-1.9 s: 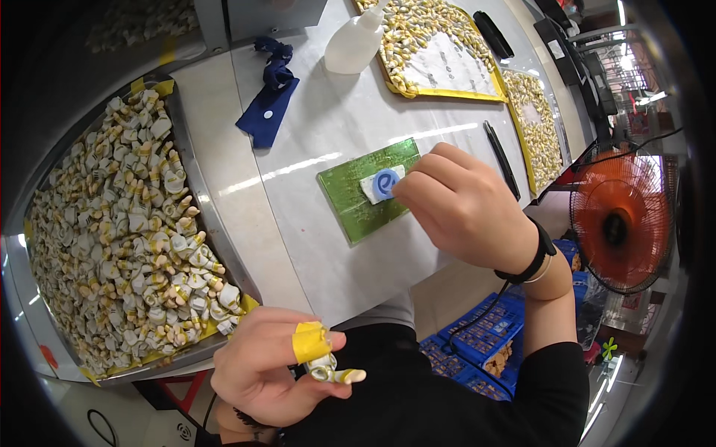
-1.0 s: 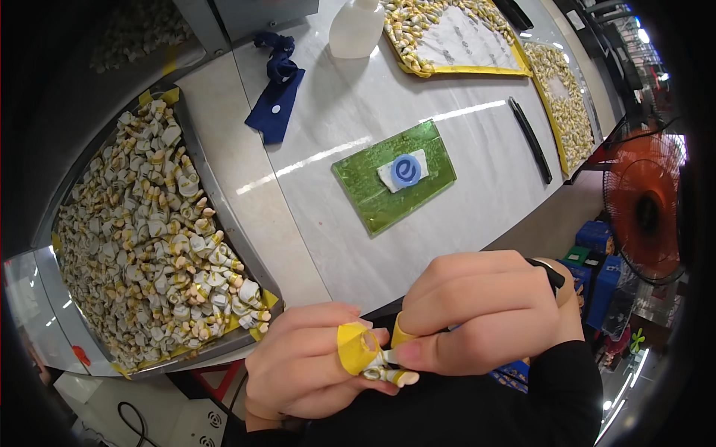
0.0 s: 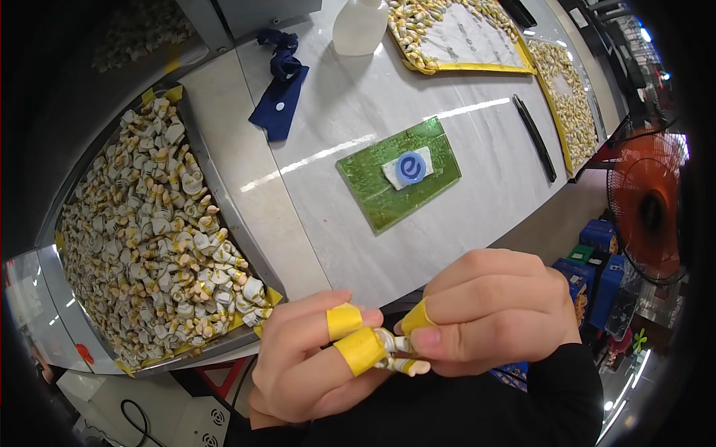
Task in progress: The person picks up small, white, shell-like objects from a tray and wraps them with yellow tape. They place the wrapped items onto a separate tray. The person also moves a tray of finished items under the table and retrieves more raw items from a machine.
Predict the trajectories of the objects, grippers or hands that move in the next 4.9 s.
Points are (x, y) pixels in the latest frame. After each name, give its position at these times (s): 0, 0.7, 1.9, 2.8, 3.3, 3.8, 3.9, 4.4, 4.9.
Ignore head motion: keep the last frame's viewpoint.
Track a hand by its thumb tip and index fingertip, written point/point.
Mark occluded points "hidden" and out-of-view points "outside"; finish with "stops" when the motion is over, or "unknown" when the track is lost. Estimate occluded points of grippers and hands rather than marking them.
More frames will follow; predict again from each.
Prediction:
small white figurine body: (384, 346) (393, 357) (404, 350) hidden hidden hidden hidden hidden hidden
small white and yellow limb piece: (404, 344) (403, 367) (418, 358) hidden hidden hidden hidden hidden hidden
left hand: (404, 344)/(379, 322) (398, 378)/(395, 343) (405, 371)/(403, 345) (111, 294)/(91, 263) (63, 275)/(49, 243) (107, 263)/(79, 222) (98, 262)/(76, 222) (116, 31)/(120, 12) (115, 19)/(119, 8)
right hand: (417, 341)/(419, 333) (412, 381)/(415, 358) (420, 370)/(411, 351) (474, 300)/(474, 284) (477, 290)/(479, 278) (484, 280)/(487, 273) (484, 277)/(489, 269) (517, 270)/(515, 263) (522, 243)/(519, 240)

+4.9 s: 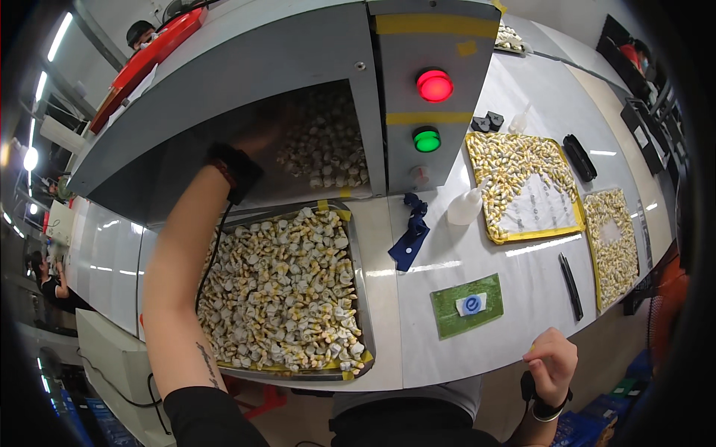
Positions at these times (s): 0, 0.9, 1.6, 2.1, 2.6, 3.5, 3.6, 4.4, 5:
small white figurine body: hidden hidden (398, 403) (408, 383) (418, 378) (427, 400) (427, 401) (439, 393) (442, 384)
small white and yellow limb piece: hidden hidden hidden hidden (469, 319) hidden hidden hidden (454, 391)
left hand: (290, 115)/(289, 101) (348, 346)/(342, 340) (394, 404)/(423, 396) (390, 395)/(424, 377) (408, 388)/(425, 365) (414, 380)/(444, 400) (414, 381)/(443, 402) (433, 393)/(446, 386) (445, 397)/(446, 370)
right hand: (529, 359)/(530, 358) (577, 247)/(580, 241) (525, 203)/(525, 201) (496, 311)/(486, 306) (482, 320)/(482, 320) (441, 380)/(439, 375) (440, 381)/(439, 376) (446, 377)/(442, 371) (501, 374)/(496, 363)

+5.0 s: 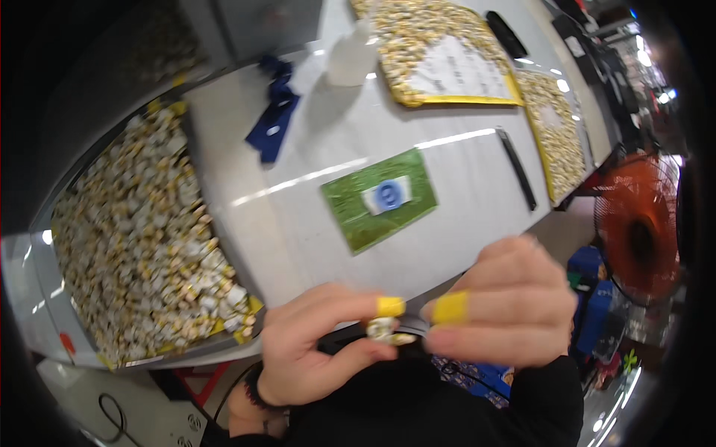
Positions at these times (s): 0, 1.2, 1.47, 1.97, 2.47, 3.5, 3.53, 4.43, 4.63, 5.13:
small white figurine body: (381, 330) (356, 371) (344, 382) (329, 373) (354, 363) (358, 348) (356, 346) (368, 364) (371, 364) (377, 365)
small white and yellow limb piece: (404, 337) (376, 385) (363, 397) (350, 387) (379, 377) (374, 371) (368, 370) (385, 384) (388, 384) (397, 383)
small white and yellow limb piece: hidden (462, 222) (452, 242) (424, 291) (382, 351) (375, 349) (374, 352) (370, 372) (375, 371) (387, 371)
left hand: (392, 348)/(381, 307) (378, 397)/(364, 348) (366, 421)/(350, 357) (356, 401)/(332, 348) (383, 375)/(358, 346) (391, 363)/(354, 323) (389, 366)/(355, 322) (381, 384)/(375, 361) (381, 381)/(375, 356) (391, 383)/(384, 360)
right hand: (478, 308)/(471, 296) (468, 224)/(458, 208) (427, 201)/(415, 188) (410, 200)/(408, 196) (407, 337)/(403, 337) (394, 352)/(396, 345) (395, 355)/(397, 348) (389, 384)/(385, 365) (399, 383)/(391, 364) (402, 389)/(400, 368)

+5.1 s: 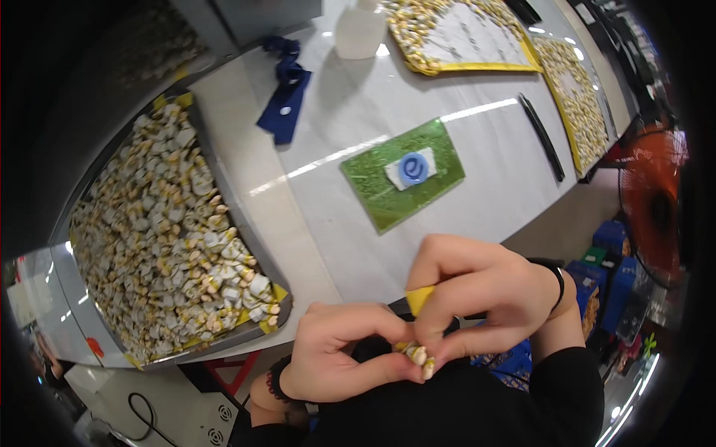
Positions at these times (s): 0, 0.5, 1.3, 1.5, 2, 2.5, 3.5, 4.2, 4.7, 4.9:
metal tray with yellow tape: (161, 237) (161, 237) (240, 294) (255, 315) (268, 364) (271, 368) (260, 303) (271, 312) (258, 312) (253, 310)
left hand: (421, 368)/(414, 343) (125, 344)/(94, 317) (167, 393)/(177, 370) (215, 415)/(215, 384) (292, 433)/(269, 409) (304, 420)/(293, 398) (286, 342)/(285, 340) (294, 342)/(286, 337) (266, 320)/(263, 319) (258, 312)/(257, 313)
right hand: (433, 374)/(431, 351) (431, 351)/(408, 298) (358, 257)/(326, 216) (370, 295)/(335, 252) (351, 372)/(319, 345) (291, 354)/(275, 338) (350, 344)/(329, 321) (342, 349)/(330, 323) (347, 344)/(336, 314) (347, 346)/(340, 314)

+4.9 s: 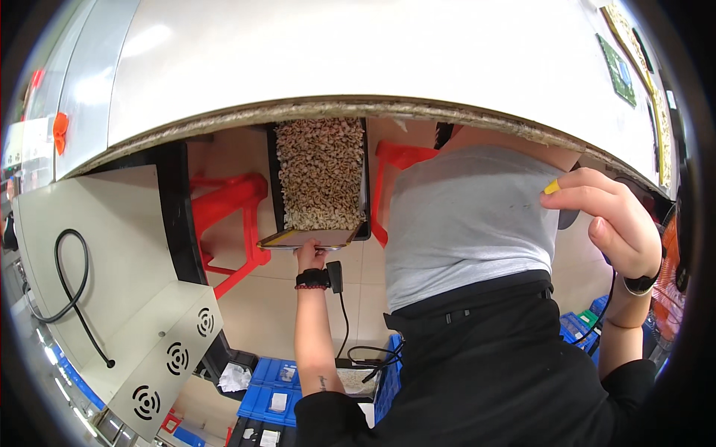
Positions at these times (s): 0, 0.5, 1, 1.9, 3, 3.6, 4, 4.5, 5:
metal tray with yellow tape: (310, 237) (313, 249) (314, 248) (297, 261) outside outside stops
left hand: (317, 240)/(314, 240) (313, 263)/(309, 261) (311, 263)/(306, 258) (285, 321)/(276, 310) (147, 130)/(146, 105) (163, 34)/(137, 32) unknown
right hand: (595, 223)/(555, 200) (612, 215)/(565, 191) (614, 209)/(566, 190) (593, 239)/(563, 200) (642, 258)/(624, 218) (653, 216)/(643, 185) (647, 180)/(635, 171) (649, 170)/(645, 152) (635, 185)/(629, 166)

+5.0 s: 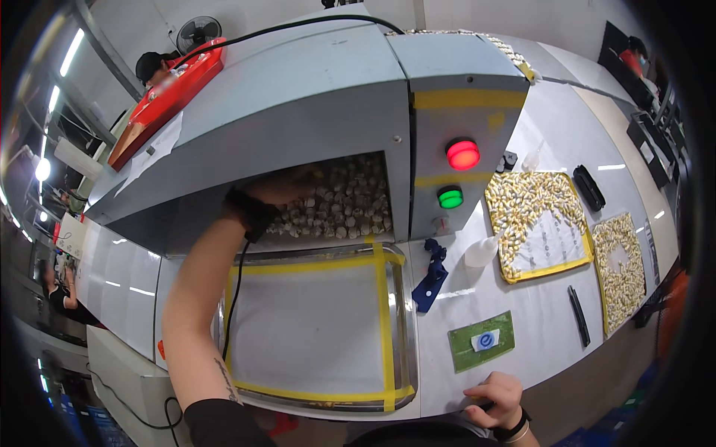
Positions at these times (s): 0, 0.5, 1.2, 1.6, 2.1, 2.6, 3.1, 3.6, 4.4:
right hand: (465, 408)/(469, 394) (464, 406)/(468, 393) (467, 404)/(469, 392) (467, 404)/(469, 392) (465, 407)/(467, 394) (465, 406)/(467, 394) (471, 414)/(473, 405) (554, 256)/(552, 243) (531, 237)/(533, 233)

